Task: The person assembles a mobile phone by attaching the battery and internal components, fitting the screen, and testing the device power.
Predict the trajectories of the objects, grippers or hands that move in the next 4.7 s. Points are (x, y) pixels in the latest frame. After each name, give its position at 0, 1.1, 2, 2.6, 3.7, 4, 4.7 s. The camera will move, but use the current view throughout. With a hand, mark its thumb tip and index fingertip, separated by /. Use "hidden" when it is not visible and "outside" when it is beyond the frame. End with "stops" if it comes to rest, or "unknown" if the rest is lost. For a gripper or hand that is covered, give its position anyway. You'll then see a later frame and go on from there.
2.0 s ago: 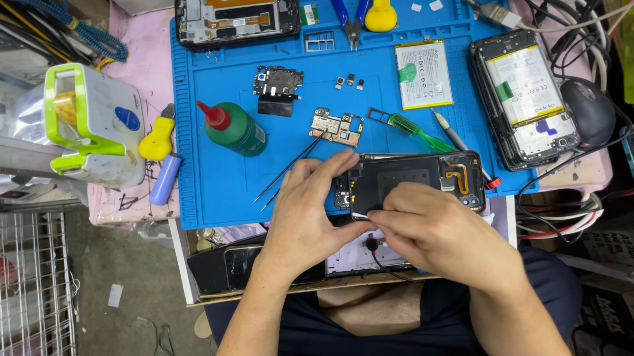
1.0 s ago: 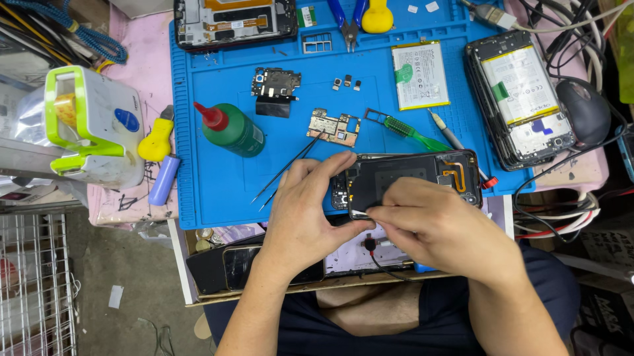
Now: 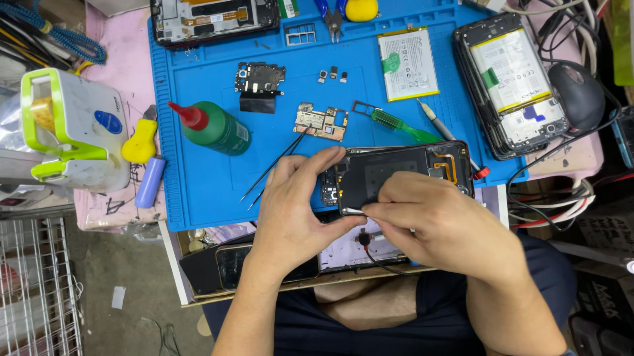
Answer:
dark red phone back cover: (404, 176) (387, 172) (357, 189) (356, 224) (359, 255) (345, 270) (392, 191)
white cotton swab: (359, 212) (476, 160) (472, 141) (422, 180) (369, 186) (293, 173) (394, 182)
left hand: (359, 226)/(336, 151) (358, 226)/(341, 153) (369, 248)/(323, 212) (403, 284)/(387, 272) (312, 242)/(314, 228) (293, 256)/(298, 235) (346, 191)/(339, 158)
right hand: (378, 226)/(370, 215) (498, 167)/(474, 155) (476, 142)/(478, 134) (418, 189)/(418, 179) (382, 190)/(380, 181) (306, 176)/(302, 176) (407, 186)/(404, 177)

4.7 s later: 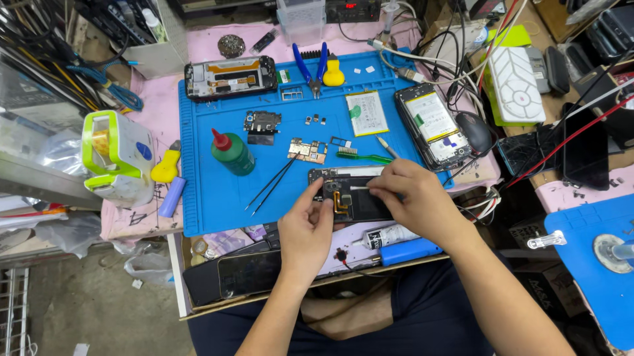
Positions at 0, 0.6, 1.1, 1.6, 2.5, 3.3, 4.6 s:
dark red phone back cover: (365, 200) (365, 210) (362, 209) (360, 214) (364, 213) (371, 212) (440, 186)
white cotton swab: (366, 188) (359, 187) (338, 188) (340, 188) (340, 189) (424, 191) hidden
left hand: (331, 200)/(325, 178) (327, 200)/(325, 184) (327, 200)/(324, 184) (328, 200)/(326, 184) (327, 200)/(326, 184) (327, 202)/(324, 184) (323, 225)/(317, 169)
right hand: (375, 191)/(372, 183) (373, 195)/(360, 188) (357, 197)/(344, 188) (356, 196)/(342, 189) (357, 200)/(345, 192) (434, 198)/(429, 188) (490, 210)/(428, 191)

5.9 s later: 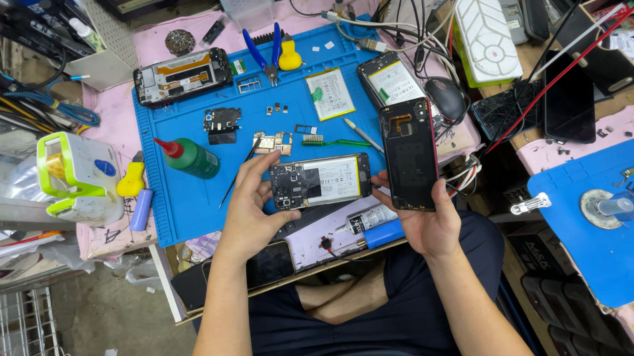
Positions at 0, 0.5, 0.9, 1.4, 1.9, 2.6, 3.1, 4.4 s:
dark red phone back cover: (410, 155) (387, 165) (359, 173) (354, 181) (361, 178) (357, 197) (364, 205) (370, 264)
smartphone body with battery and screen: (320, 181) (300, 203) (282, 199) (312, 214) (311, 212) (319, 246) (328, 253) (327, 266)
left hand: (299, 218)/(280, 154) (280, 241)/(253, 171) (292, 232)/(233, 161) (322, 221)/(280, 156) (298, 219)/(259, 182) (303, 207)/(314, 191) (292, 221)/(296, 209) (301, 261)/(306, 227)
right hand: (447, 182)/(397, 162) (423, 193)/(382, 166) (393, 192)/(350, 177) (381, 217)/(354, 178) (358, 217)/(359, 190) (353, 235)/(352, 201) (364, 248)/(362, 217) (364, 285)/(369, 248)

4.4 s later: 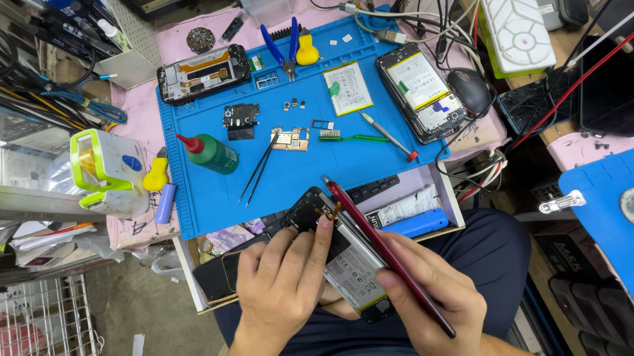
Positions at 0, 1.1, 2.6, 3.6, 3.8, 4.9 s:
dark red phone back cover: (388, 257) (374, 218) (323, 223) (309, 218) (308, 221) (326, 239)
smartphone body with battery and screen: (344, 257) (328, 245) (317, 228) (307, 224) (305, 225) (326, 244)
left hand: (317, 252)/(323, 217) (287, 248)/(293, 220) (343, 258)/(285, 179) (325, 233)/(266, 184) (293, 225)/(268, 183) (308, 249)/(297, 222)
right hand: (381, 277)/(388, 241) (374, 248)/(369, 226) (346, 268)/(333, 228) (346, 256)/(348, 232) (349, 257)/(348, 231) (358, 251)/(350, 228)

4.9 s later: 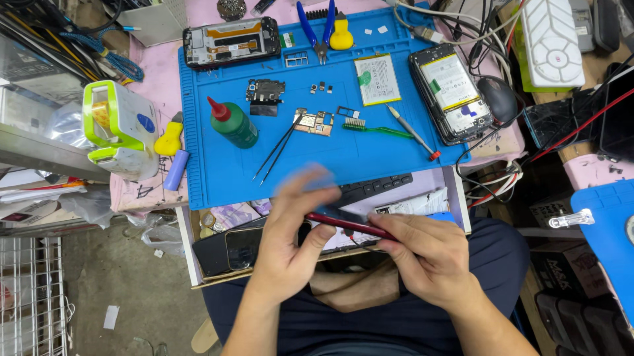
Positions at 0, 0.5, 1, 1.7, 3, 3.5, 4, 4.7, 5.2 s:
dark red phone back cover: (352, 222) (348, 232) (355, 230) (357, 224) (345, 239) hidden hidden hidden hidden
smartphone body with battery and screen: (351, 226) (348, 235) (355, 233) (357, 227) (345, 245) (341, 154) (458, 111) (436, 147) (424, 158)
black SIM card tray: (348, 112) (348, 112) (348, 112) (348, 112) (348, 112) (348, 112) (351, 103) (384, 97) (383, 121)
left hand: (333, 229)/(326, 200) (348, 234)/(346, 225) (327, 237)/(341, 218) (338, 235)/(344, 214) (322, 246)/(330, 228) (305, 205)/(291, 206) (343, 100)/(350, 90) (387, 100)/(384, 95) (396, 123)/(398, 112)
right hand: (380, 237)/(377, 214) (366, 235)/(362, 216) (372, 235)/(365, 217) (389, 238)/(389, 211) (364, 244)/(362, 225) (444, 180)/(461, 124) (514, 89)/(438, 82) (465, 110)/(419, 109) (471, 122)/(399, 125)

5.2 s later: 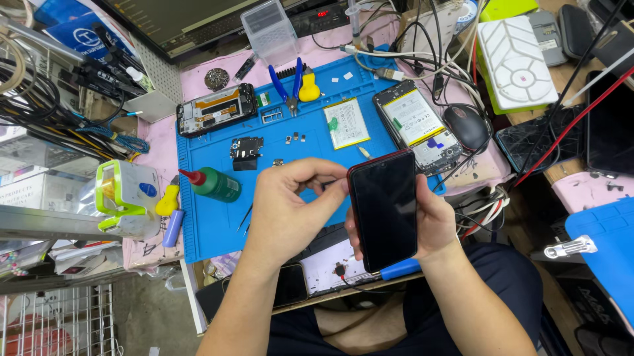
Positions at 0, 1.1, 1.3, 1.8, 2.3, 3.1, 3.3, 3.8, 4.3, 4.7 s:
smartphone body with battery and screen: (384, 211) (365, 206) (364, 216) (351, 209) (320, 157) (335, 157) (337, 162) stops
left hand: (345, 183)/(347, 173) (328, 207)/(334, 164) (307, 211)/(324, 174) (312, 188)/(316, 164) (287, 161)/(285, 138) (292, 174)/(302, 157) (296, 175)/(306, 159) (300, 178)/(314, 167) (302, 178)/(317, 176) (304, 179)/(318, 179)
right hand: (427, 172)/(357, 180) (400, 177)/(341, 180) (391, 178)/(332, 196) (378, 173)/(324, 186) (351, 142)/(302, 153) (365, 149)/(318, 149) (368, 150)/(318, 152) (372, 154)/(323, 156) (365, 168)/(323, 157) (362, 198)/(325, 160)

